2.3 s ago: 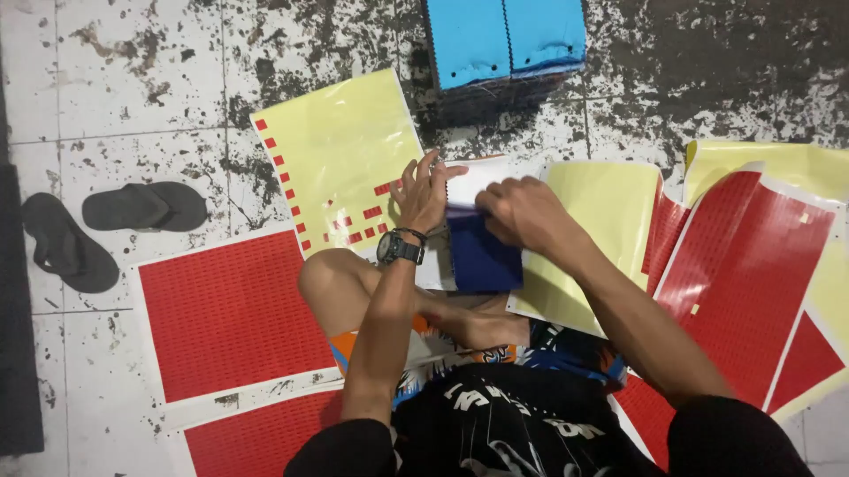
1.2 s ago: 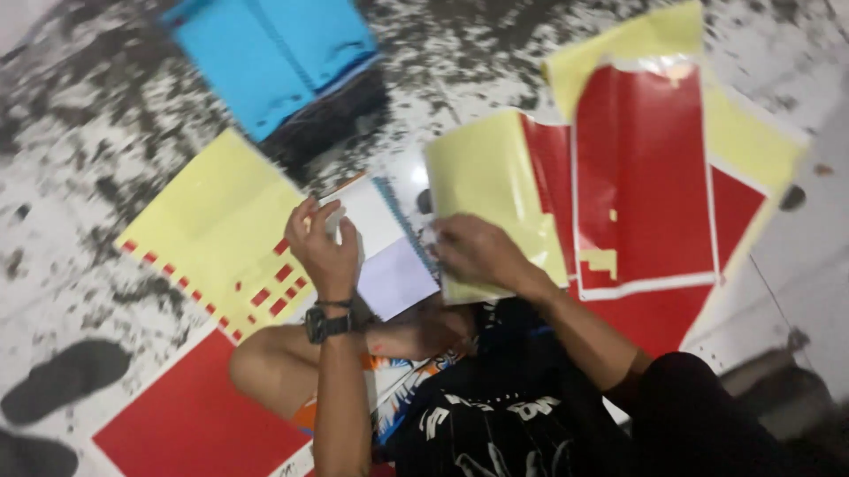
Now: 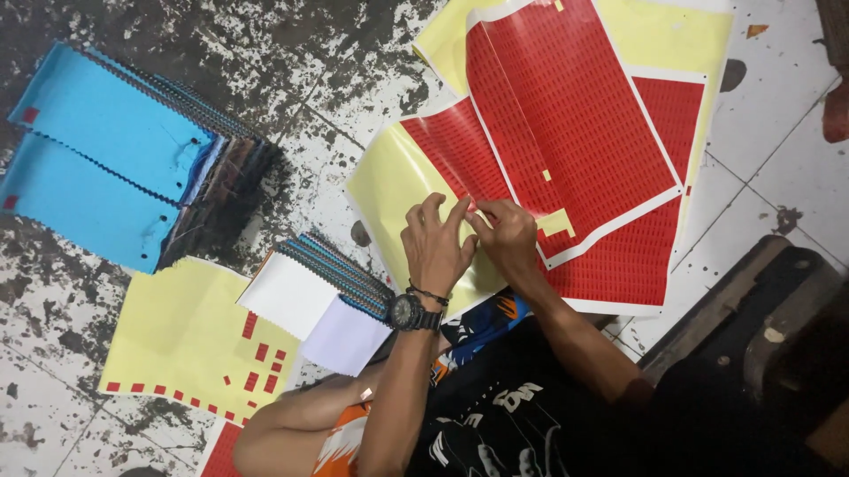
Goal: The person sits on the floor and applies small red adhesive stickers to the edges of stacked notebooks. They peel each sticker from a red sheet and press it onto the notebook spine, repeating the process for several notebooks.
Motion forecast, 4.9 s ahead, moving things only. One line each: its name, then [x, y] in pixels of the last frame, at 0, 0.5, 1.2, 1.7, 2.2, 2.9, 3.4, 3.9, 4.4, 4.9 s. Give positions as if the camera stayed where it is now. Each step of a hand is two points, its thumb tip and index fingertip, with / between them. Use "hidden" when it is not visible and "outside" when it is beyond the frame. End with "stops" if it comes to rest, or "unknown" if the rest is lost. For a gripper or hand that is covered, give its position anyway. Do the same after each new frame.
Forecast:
left hand: [472, 241]/[466, 203] [480, 217]/[469, 209] [457, 220]/[460, 179] [459, 203]/[429, 179] [458, 222]/[440, 168] [458, 222]/[439, 170] [457, 223]/[438, 169] [449, 200]/[394, 176] [454, 214]/[420, 164] [455, 201]/[407, 168]
right hand: [465, 218]/[474, 207] [483, 214]/[476, 199] [463, 213]/[469, 204] [466, 211]/[473, 186] [461, 208]/[467, 201] [459, 205]/[466, 194] [474, 195]/[470, 190] [489, 190]/[483, 182] [456, 206]/[468, 190] [463, 219]/[456, 192]

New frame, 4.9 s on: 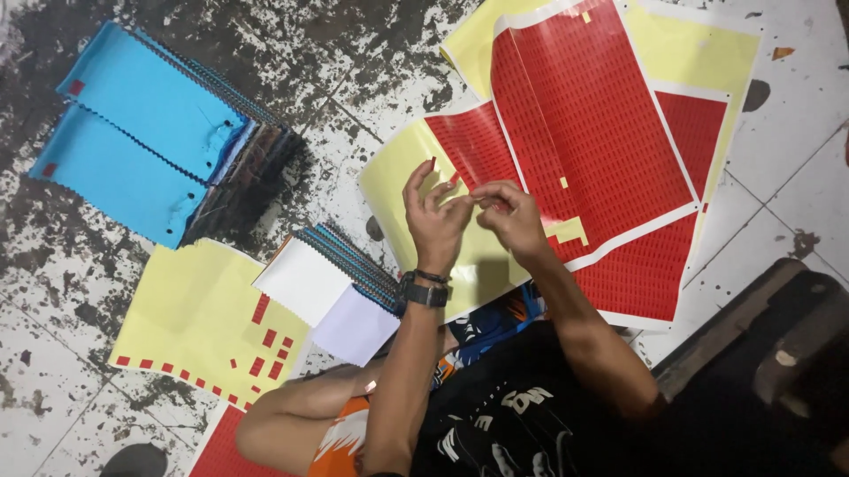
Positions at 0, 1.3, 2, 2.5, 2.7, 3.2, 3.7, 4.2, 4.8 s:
small red sticker: hidden hidden hidden hidden [305, 279] [282, 324] [291, 272] [279, 275] [269, 282]
left hand: [473, 197]/[428, 163] [453, 196]/[412, 154] [410, 182]/[379, 170] [324, 228]/[340, 210] [273, 286]/[309, 273] [247, 339]/[281, 323] [277, 315]/[273, 310] [291, 297]/[285, 291] [290, 302]/[270, 287]
right hand: [479, 217]/[473, 190] [467, 192]/[475, 183] [457, 202]/[459, 195] [391, 250]/[391, 243] [340, 264]/[331, 258] [301, 316]/[296, 316] [298, 274]/[301, 269] [285, 273]/[288, 270] [289, 261]/[285, 246]

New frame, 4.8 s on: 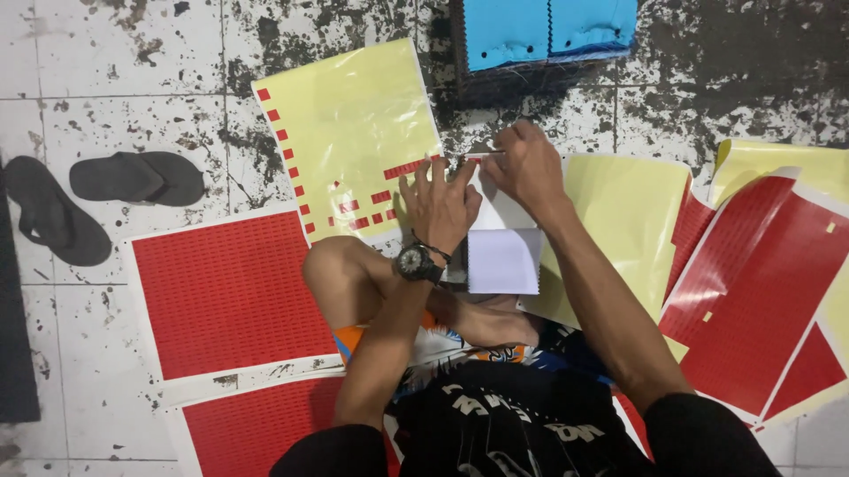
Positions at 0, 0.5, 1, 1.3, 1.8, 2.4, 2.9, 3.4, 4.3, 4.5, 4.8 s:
left hand: [469, 190]/[471, 164] [450, 184]/[449, 144] [458, 188]/[465, 143] [471, 177]/[465, 171] [468, 178]/[466, 170] [456, 180]/[462, 150] [445, 186]/[441, 135] [457, 181]/[448, 136] [460, 186]/[468, 170] [460, 187]/[469, 167] [459, 180]/[466, 156]
right hand: [490, 160]/[499, 147] [491, 170]/[493, 174] [482, 177]/[481, 171] [485, 164]/[484, 166] [484, 165]/[484, 166] [491, 156]/[495, 163] [491, 179]/[485, 169] [481, 183]/[481, 180] [483, 161]/[484, 168] [483, 164]/[492, 165] [489, 156]/[491, 159]

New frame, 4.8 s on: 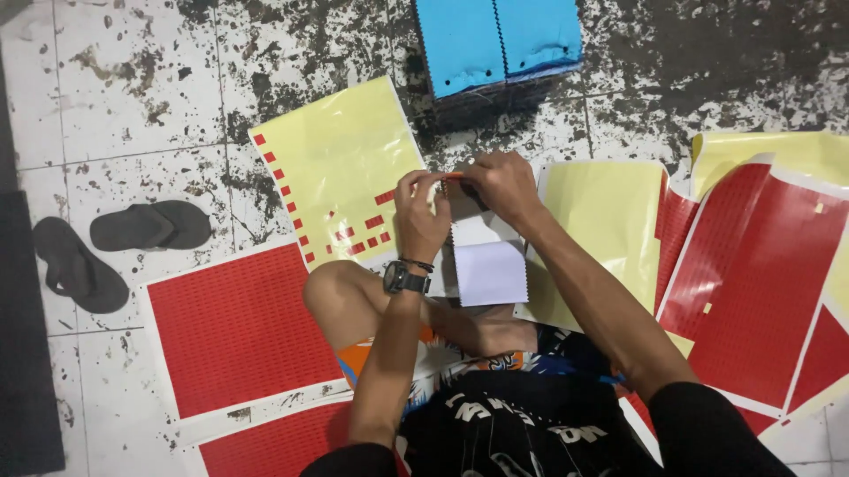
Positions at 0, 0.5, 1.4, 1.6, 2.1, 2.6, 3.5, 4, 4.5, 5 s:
left hand: [440, 199]/[444, 176] [425, 192]/[420, 168] [437, 200]/[440, 186] [447, 202]/[444, 197] [444, 203]/[449, 187] [428, 194]/[429, 179] [427, 186]/[424, 176] [447, 201]/[447, 190] [443, 200]/[445, 184] [432, 170]/[436, 154]
right hand: [467, 175]/[469, 178] [461, 204]/[459, 197] [462, 190]/[460, 191] [458, 187]/[460, 190] [455, 188]/[465, 189] [468, 179]/[469, 180] [470, 189]/[467, 195] [457, 182]/[461, 187] [467, 185]/[466, 178] [468, 222]/[461, 208]

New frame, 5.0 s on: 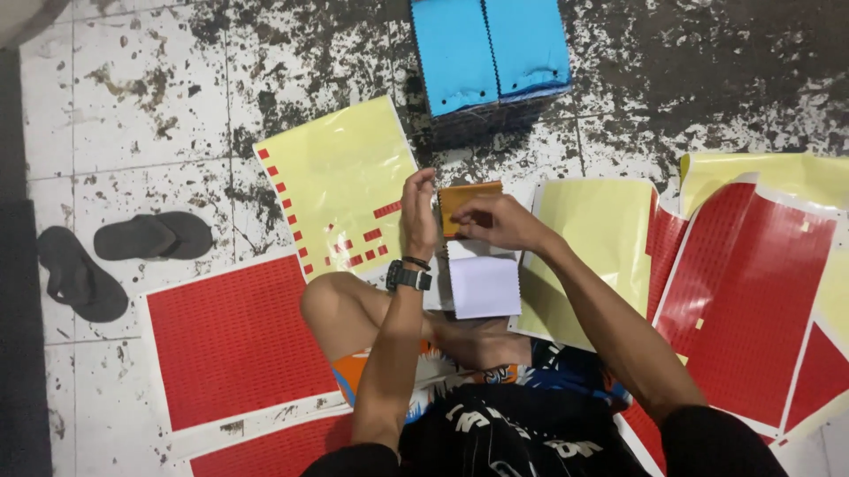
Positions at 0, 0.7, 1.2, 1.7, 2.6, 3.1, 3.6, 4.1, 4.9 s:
left hand: [428, 183]/[433, 167] [429, 201]/[426, 194] [443, 215]/[444, 203] [441, 215]/[443, 198] [433, 191]/[457, 192] [431, 187]/[435, 185] [457, 211]/[460, 197] [460, 213]/[465, 200] [635, 291]/[652, 267]
right hand: [462, 233]/[456, 219] [459, 211]/[461, 213] [456, 199]/[463, 203] [464, 204]/[462, 190] [478, 238]/[472, 218] [480, 228]/[467, 189] [502, 280]/[496, 274] [486, 315]/[483, 298] [629, 284]/[644, 271]

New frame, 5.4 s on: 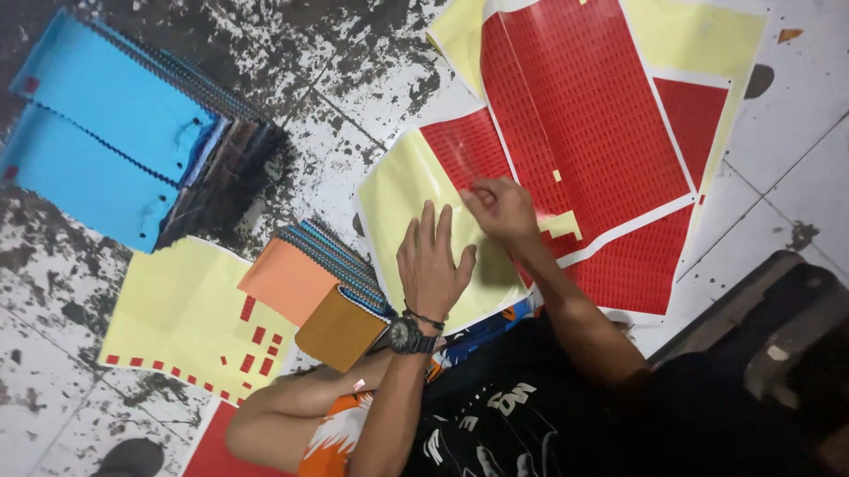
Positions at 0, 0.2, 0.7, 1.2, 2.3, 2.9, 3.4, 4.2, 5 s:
small red sticker: hidden hidden hidden hidden hidden [425, 149] [412, 146] [390, 141] [375, 150]
small red sticker: hidden hidden hidden hidden hidden [459, 179] [445, 172] [421, 160] [393, 160]
left hand: [471, 248]/[448, 207] [464, 229]/[453, 204] [458, 211]/[459, 182] [458, 188]/[455, 181] [457, 201]/[434, 145] [452, 200]/[424, 146] [451, 197]/[418, 139] [441, 180]/[399, 141] [395, 166]/[370, 147]
right hand: [464, 201]/[472, 189] [457, 200]/[469, 189] [461, 201]/[466, 191] [462, 192]/[473, 176] [454, 188]/[462, 175] [459, 193]/[464, 177] [453, 183]/[459, 172] [467, 177]/[469, 159] [438, 188]/[439, 182]

